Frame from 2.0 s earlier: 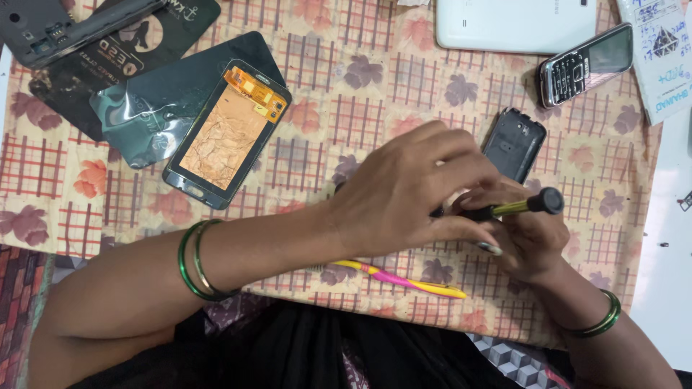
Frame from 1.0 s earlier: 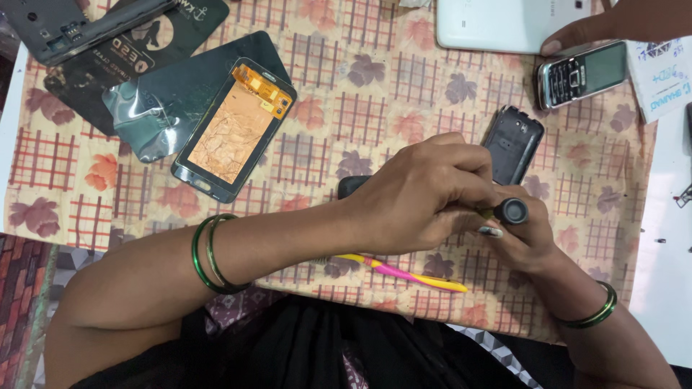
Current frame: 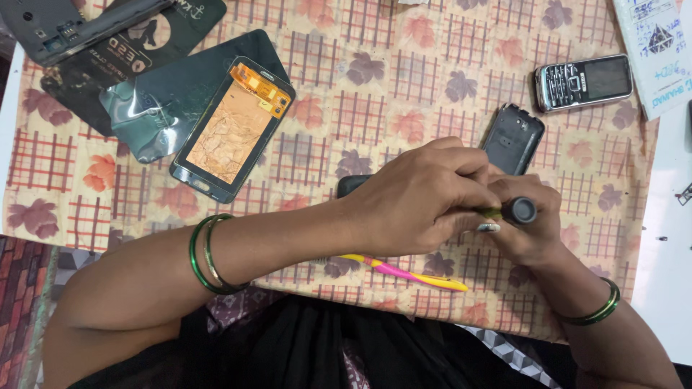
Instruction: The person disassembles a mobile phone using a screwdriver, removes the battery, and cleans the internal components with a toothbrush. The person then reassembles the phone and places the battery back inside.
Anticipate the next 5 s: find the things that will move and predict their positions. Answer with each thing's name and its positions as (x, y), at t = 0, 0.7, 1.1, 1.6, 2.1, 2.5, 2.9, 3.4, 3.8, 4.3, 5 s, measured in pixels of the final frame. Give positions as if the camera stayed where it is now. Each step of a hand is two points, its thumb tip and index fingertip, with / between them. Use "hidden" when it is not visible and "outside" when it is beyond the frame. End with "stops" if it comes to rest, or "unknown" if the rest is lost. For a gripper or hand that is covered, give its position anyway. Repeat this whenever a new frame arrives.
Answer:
left hand: (483, 232)/(490, 215) (479, 238)/(487, 216) (481, 236)/(491, 220) (475, 224)/(492, 210) (479, 232)/(492, 213) (475, 222)/(492, 207) (422, 231)/(416, 151) (398, 233)/(411, 160) (398, 235)/(412, 161) (464, 237)/(490, 167) (482, 219)/(496, 199)
right hand: (472, 222)/(474, 214) (454, 231)/(472, 212) (473, 228)/(484, 216) (473, 214)/(465, 216) (470, 212)/(469, 215) (476, 215)/(464, 205) (459, 221)/(470, 195) (455, 222)/(462, 209) (478, 210)/(460, 205) (459, 231)/(467, 209) (474, 219)/(479, 220)

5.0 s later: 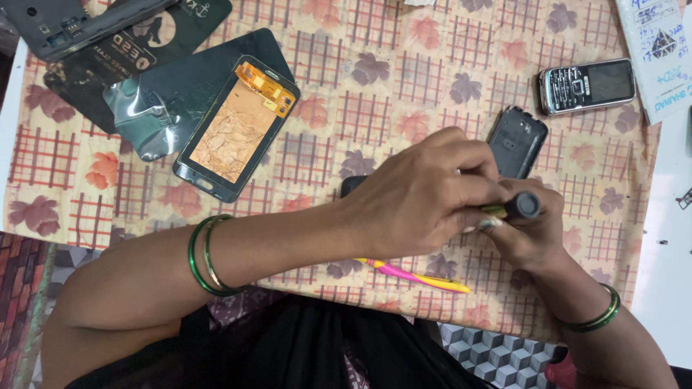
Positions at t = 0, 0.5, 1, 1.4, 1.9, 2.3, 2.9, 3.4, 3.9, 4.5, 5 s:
black and yellow-green screwdriver: (491, 211) (489, 211) (493, 215) (492, 220) (491, 227) (492, 232) (490, 222) (489, 228) (493, 228) (507, 230) (560, 234)
left hand: (485, 221)/(500, 202) (480, 214)/(503, 203) (491, 226)/(514, 206) (489, 236)/(512, 211) (481, 244)/(505, 222) (482, 247)/(506, 225) (477, 233)/(502, 212) (484, 245)/(504, 220) (485, 244)/(507, 223) (492, 243)/(499, 219) (391, 245)/(401, 164)
right hand: (476, 221)/(481, 222) (475, 219)/(477, 214) (476, 219)/(486, 212) (480, 228)/(486, 218) (492, 233)/(487, 214) (490, 228)/(491, 215) (488, 228)/(488, 208) (479, 229)/(479, 220) (486, 224)/(485, 209) (468, 236)/(489, 225) (498, 233)/(502, 224)

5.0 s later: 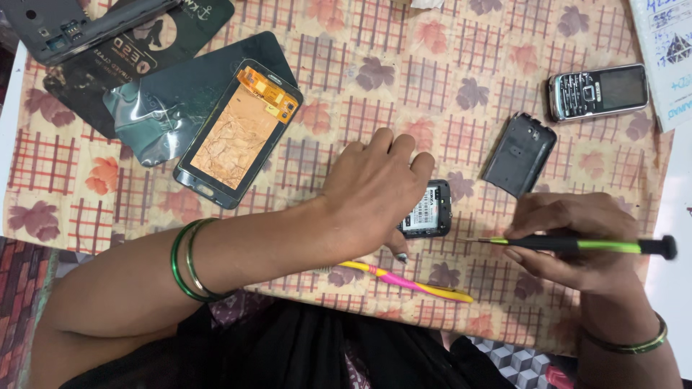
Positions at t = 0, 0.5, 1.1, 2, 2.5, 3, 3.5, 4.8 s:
black and yellow-green screwdriver: (568, 244) (548, 211) (527, 229) (505, 234) (511, 220) (512, 214) (515, 228) (507, 242)
right hand: (503, 241)/(508, 232) (502, 228)/(497, 228) (469, 241)/(487, 220) (452, 246)/(448, 232) (463, 238)/(461, 225) (512, 220)/(476, 198) (500, 247)/(494, 230) (500, 244)/(500, 227)

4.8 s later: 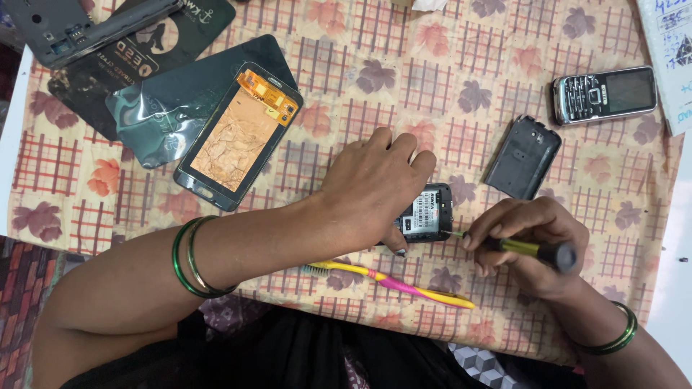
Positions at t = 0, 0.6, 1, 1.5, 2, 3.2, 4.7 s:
black and yellow-green screwdriver: (508, 245) (574, 208) (535, 176) (591, 123) (585, 111) (550, 174) (475, 245)
black phone with open back: (399, 213) (400, 212) (398, 210) (387, 204) (389, 172) (395, 110) (381, 106)
silver and black keypad phone: (603, 95) (603, 95) (603, 95) (603, 95) (612, 98) (429, 212) (409, 216)
left hand: (393, 251)/(412, 169) (394, 249)/(415, 168) (388, 245)/(410, 171) (372, 237)/(398, 166) (381, 207)/(401, 136) (360, 133)/(400, 82) (385, 238)/(376, 189)
right hand: (501, 247)/(501, 230) (549, 211)/(541, 205) (512, 176)/(532, 186) (588, 127)/(586, 99) (583, 125)/(589, 70) (505, 181)/(531, 186) (454, 260)/(448, 219)

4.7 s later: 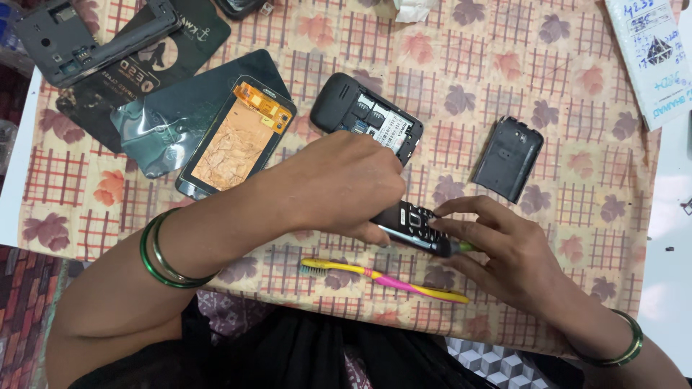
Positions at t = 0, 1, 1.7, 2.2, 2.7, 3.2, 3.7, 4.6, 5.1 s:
black and yellow-green screwdriver: (465, 247) (473, 214) (474, 224) (470, 211) (447, 228) (457, 250) (466, 249) hidden hidden
silver and black keypad phone: (400, 221) (394, 217) (401, 216) (415, 206) (396, 211) (420, 202) (436, 190) (430, 197) (430, 202)
left hand: (375, 243)/(365, 196) (364, 238)/(384, 185) (365, 231)/(399, 183) (376, 220)/(395, 185) (358, 222)/(383, 178) (377, 217)/(384, 165) (451, 203)/(431, 130) (463, 215)/(443, 134) (438, 235)/(481, 155)
right hand: (445, 263)/(437, 223) (434, 261)/(444, 196) (433, 250)/(443, 201) (458, 232)/(464, 201) (425, 249)/(432, 199) (441, 241)/(449, 193) (439, 224)/(461, 200) (445, 232)/(451, 202) (484, 226)/(473, 186)

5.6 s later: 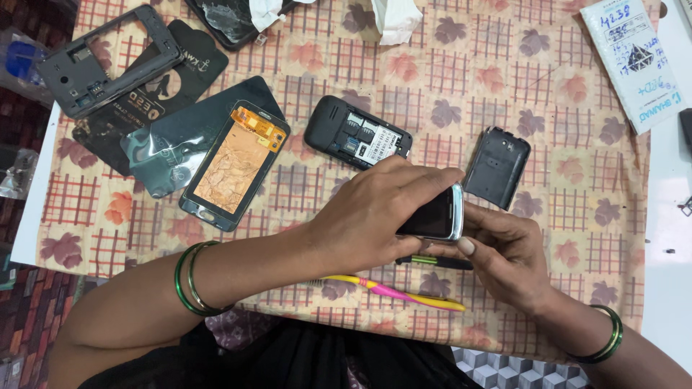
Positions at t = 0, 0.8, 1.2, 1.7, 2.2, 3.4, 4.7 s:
silver and black keypad phone: (417, 212) (416, 209) (412, 203) (415, 200) (416, 199) (439, 217) (424, 206)
left hand: (426, 250)/(455, 171) (415, 245)/(445, 170) (419, 244)/(440, 167) (423, 239)/(439, 162) (428, 234)/(442, 164) (438, 249)/(480, 188) (428, 239)/(443, 163)
right hand: (465, 240)/(445, 201) (459, 230)/(441, 207) (455, 229)/(442, 204) (457, 227)/(445, 199) (453, 221)/(448, 188) (455, 258)/(495, 199) (467, 221)/(451, 182)

